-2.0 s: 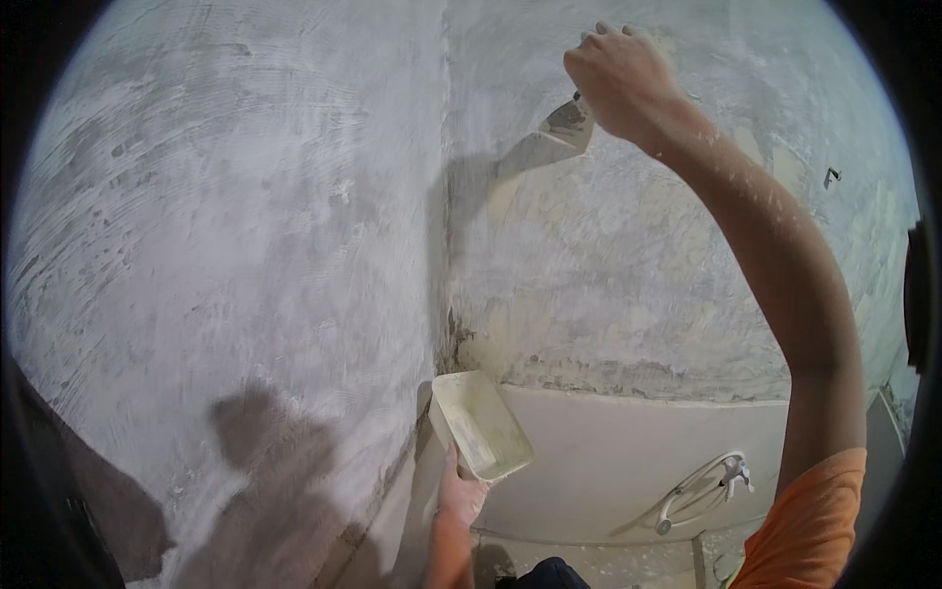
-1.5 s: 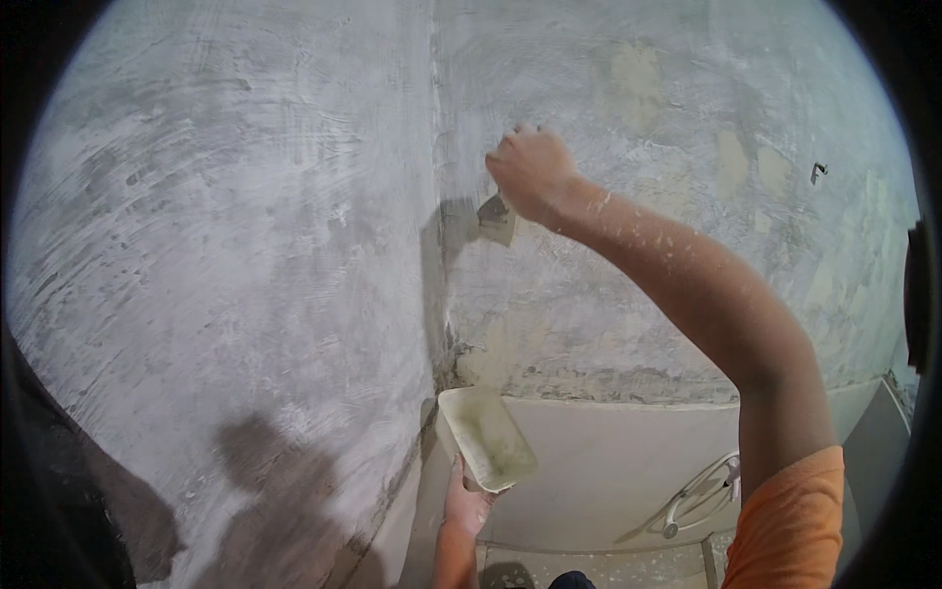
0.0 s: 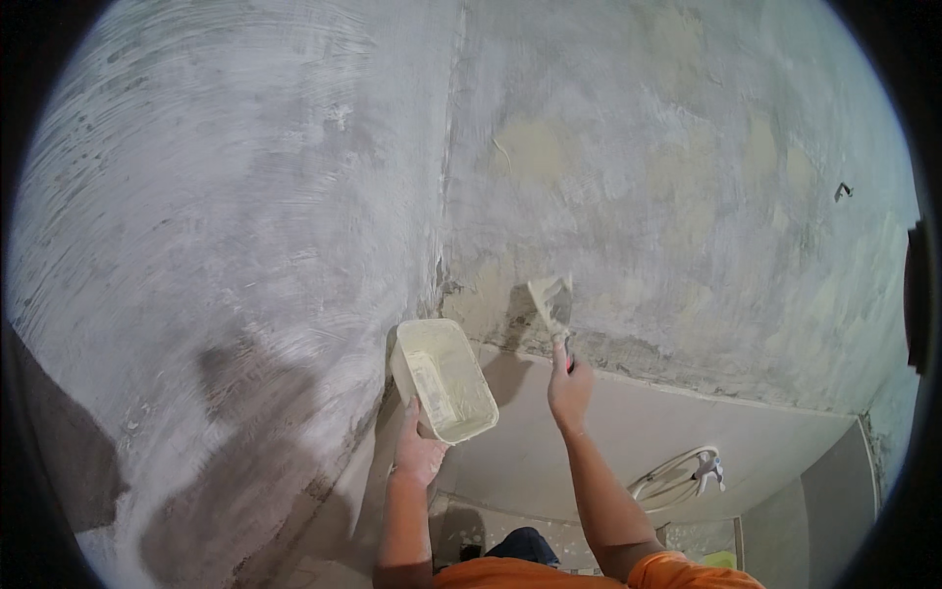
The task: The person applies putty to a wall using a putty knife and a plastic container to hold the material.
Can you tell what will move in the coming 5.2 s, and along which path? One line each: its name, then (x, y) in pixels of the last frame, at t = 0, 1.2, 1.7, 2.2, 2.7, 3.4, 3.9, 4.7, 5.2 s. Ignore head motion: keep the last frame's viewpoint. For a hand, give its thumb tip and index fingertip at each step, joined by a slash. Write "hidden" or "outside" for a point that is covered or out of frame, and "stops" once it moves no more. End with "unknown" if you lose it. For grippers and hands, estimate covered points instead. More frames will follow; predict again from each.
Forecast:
cream plastic putty container: (445, 380) (448, 386) (443, 388) (463, 382) (445, 390) (444, 394) (483, 391) (465, 384) (491, 397)
putty knife with red and black handle: (556, 318) (550, 313) (542, 212) (547, 223) (554, 308) (553, 304) (546, 419) (565, 448) (519, 460)
left hand: (412, 402)/(430, 388) (418, 401)/(433, 392) (411, 401)/(427, 392) (429, 397)/(449, 389) (413, 408)/(432, 399) (410, 407)/(426, 400) (441, 403)/(463, 392) (431, 398)/(453, 389) (450, 409)/(478, 398)
right hand: (559, 345)/(560, 371) (556, 333)/(562, 354) (547, 239)/(551, 268) (556, 257)/(556, 281) (556, 336)/(558, 353) (555, 332)/(550, 356) (565, 435)/(549, 450) (564, 466)/(560, 478) (540, 472)/(523, 501)

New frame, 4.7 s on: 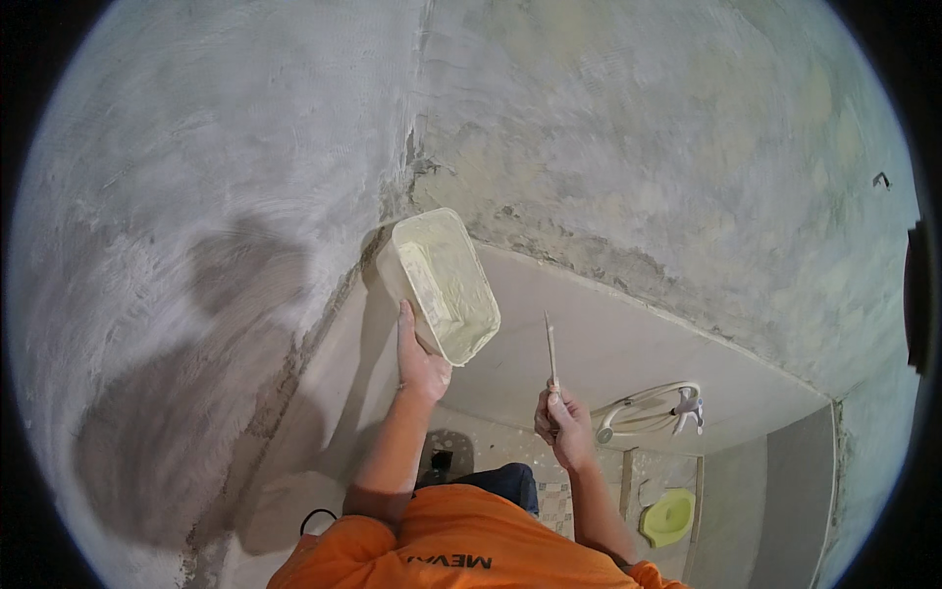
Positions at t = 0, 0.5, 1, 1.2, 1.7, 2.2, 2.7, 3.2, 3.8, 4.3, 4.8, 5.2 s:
cream plastic putty container: (442, 286) (472, 303) (436, 289) (448, 297) (444, 314) (459, 317) (445, 302) (461, 312) (440, 297) (460, 294) (469, 276) (478, 254)
putty knife with red and black handle: (553, 371) (501, 381) (550, 392) (538, 376) (512, 386) (511, 394) (558, 400) (618, 343) (657, 267) (602, 226) (643, 222) (619, 248)
left hand: (400, 303)/(428, 290) (422, 316)/(456, 303) (386, 307)/(421, 284) (402, 318)/(424, 297) (387, 324)/(411, 303) (413, 320)/(436, 309) (397, 304)/(425, 290) (413, 319)/(443, 304) (408, 318)/(425, 297) (415, 314)/(434, 296) (427, 282)/(453, 271) (436, 252)/(465, 241)
right hand: (551, 392)/(546, 405) (524, 398)/(502, 430) (568, 409)/(539, 423) (555, 411)/(553, 396) (543, 424)/(542, 392) (543, 426)/(538, 395) (580, 421)/(557, 421) (631, 370)/(602, 375) (661, 296)/(645, 306) (610, 253)/(603, 283) (647, 256)/(628, 285) (622, 271)/(609, 301)

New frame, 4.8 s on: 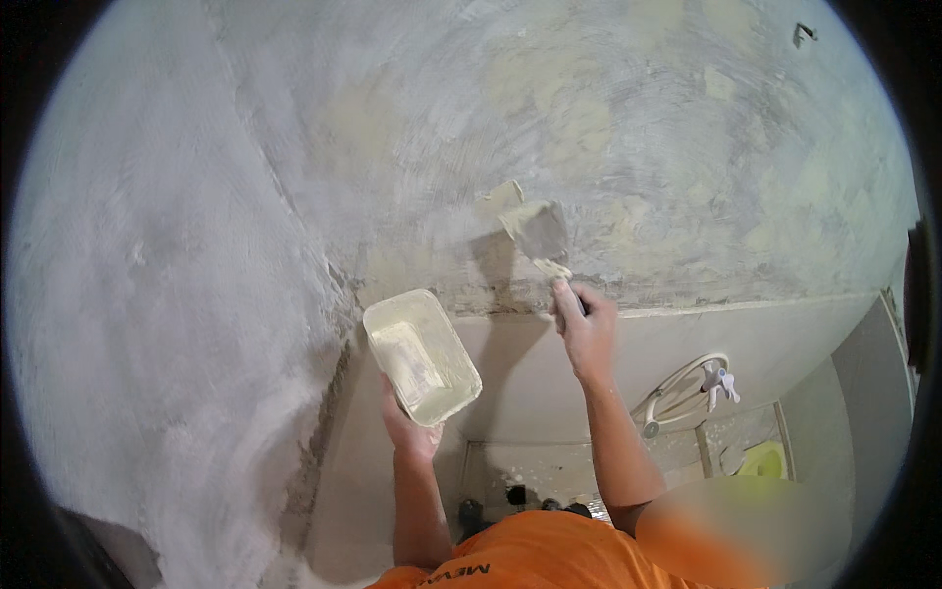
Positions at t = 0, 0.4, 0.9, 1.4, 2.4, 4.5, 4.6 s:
cream plastic putty container: (421, 356) (421, 336) (429, 336) (420, 339) (418, 337) (432, 340) (432, 340)
putty knife with red and black handle: (546, 250) (553, 273) (535, 236) (568, 307) (492, 223) (538, 317) (532, 301)
left hand: (384, 376)/(410, 355) (384, 349)/(408, 330) (385, 348)/(411, 328) (373, 351)/(404, 330) (377, 346)/(404, 326) (392, 343)/(420, 329) (392, 343)/(421, 329)
right hand: (558, 284)/(556, 315) (562, 296)/(564, 327) (547, 271)/(542, 309) (576, 330)/(561, 358) (508, 255)/(528, 294) (546, 340)/(553, 373) (541, 326)/(549, 360)

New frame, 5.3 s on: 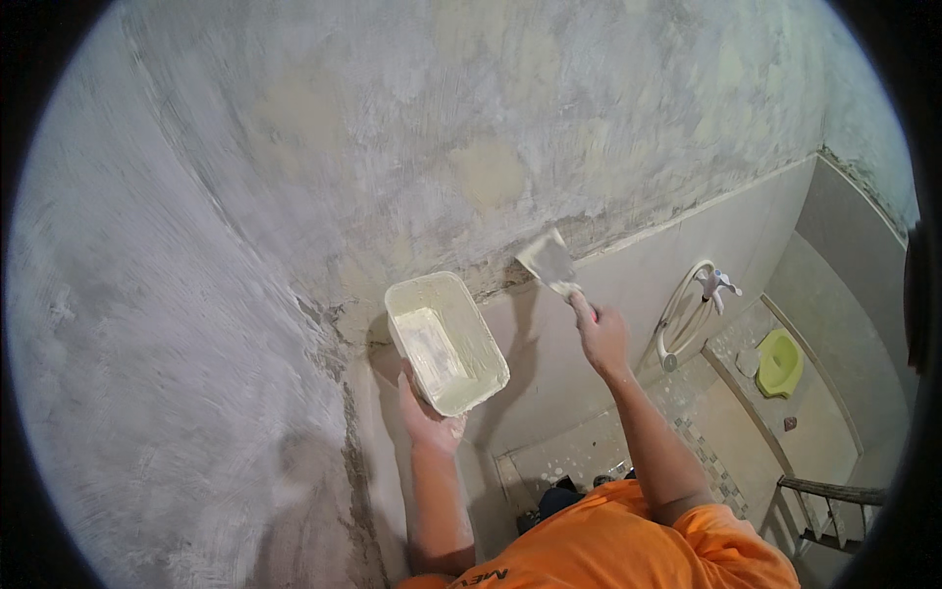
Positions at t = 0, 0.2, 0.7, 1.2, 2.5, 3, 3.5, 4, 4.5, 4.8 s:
putty knife with red and black handle: (558, 275) (482, 207) (553, 293) (523, 242) (512, 208) (550, 298) (537, 233) (478, 187) (568, 304) (536, 219)
right hand: (574, 293)/(583, 325) (513, 235)/(531, 266) (566, 306)/(579, 333) (533, 267)/(544, 303) (533, 242)/(551, 280) (562, 314)/(573, 347) (553, 255)/(563, 293) (510, 224)/(531, 268) (579, 318)/(587, 352) (562, 252)/(572, 292)

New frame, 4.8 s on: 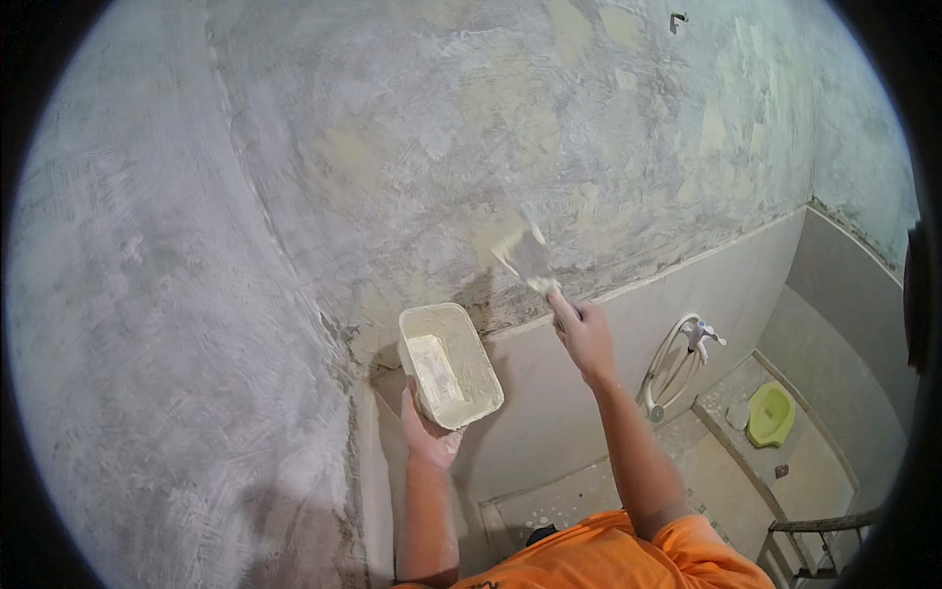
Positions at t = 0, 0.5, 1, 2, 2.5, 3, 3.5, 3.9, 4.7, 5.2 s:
cream plastic putty container: (450, 365) (433, 365) (459, 360) (398, 338) (418, 341) (387, 343) (453, 347) (486, 355) (483, 343) (477, 341)
putty knife with red and black handle: (533, 267) (524, 321) (563, 306) (561, 366) (496, 403) (528, 387) (523, 402) (524, 413) (543, 375) (565, 309)
left hand: (408, 381)/(433, 362) (392, 383)/(413, 363) (413, 378)/(440, 356) (353, 385)/(376, 338) (377, 386)/(402, 357) (343, 390)/(365, 354) (405, 375)/(422, 350) (438, 370)/(461, 348) (438, 352)/(467, 346) (426, 354)/(457, 339)
right hand: (554, 295)/(561, 331) (536, 334)/(549, 365) (585, 329)/(585, 362) (578, 384)/(585, 406) (516, 438)/(521, 426) (567, 411)/(564, 381) (577, 429)/(562, 398) (575, 439)/(559, 414) (580, 399)/(568, 394) (590, 341)/(571, 335)

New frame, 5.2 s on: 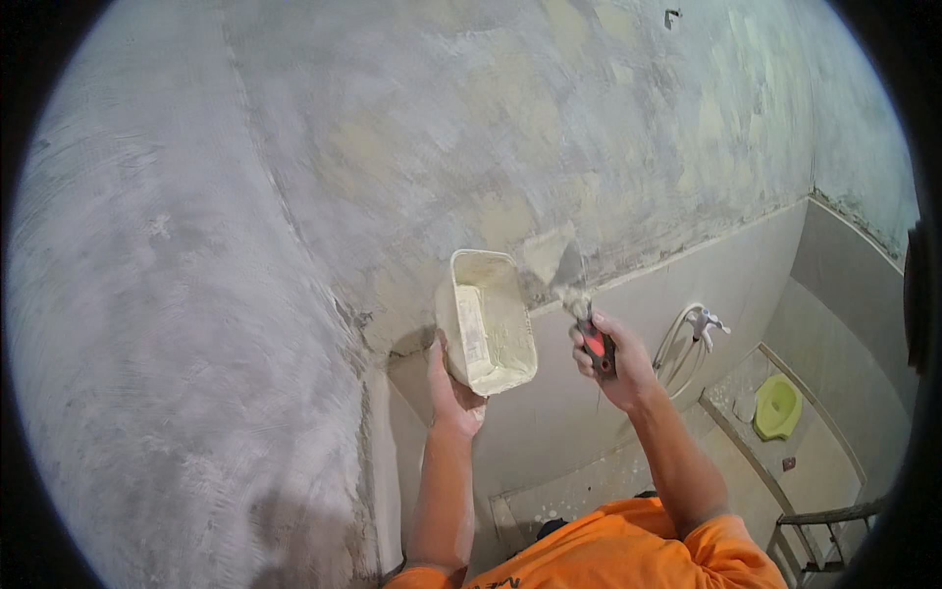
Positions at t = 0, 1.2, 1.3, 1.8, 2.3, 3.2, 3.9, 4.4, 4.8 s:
cream plastic putty container: (486, 321) (444, 315) (436, 320) (437, 317) (437, 346) (424, 318) (481, 302) (517, 316) (494, 325)
putty knife with red and black handle: (570, 287) (437, 88) (443, 130) (464, 113) (495, 273) (475, 371) (622, 315) (598, 334) (570, 360)
left hand: (437, 334)/(467, 320) (391, 339)/(415, 318) (388, 343)/(411, 320) (386, 342)/(410, 321) (400, 376)/(417, 349) (385, 354)/(412, 328) (428, 338)/(459, 316) (453, 333)/(490, 312) (427, 335)/(460, 313)
right hand: (594, 318)/(576, 313) (477, 152)/(451, 106) (482, 190)/(458, 144) (487, 169)/(473, 131) (523, 315)/(508, 275) (515, 412)/(499, 379) (660, 371)/(658, 319) (644, 365)/(636, 340) (619, 376)/(607, 363)

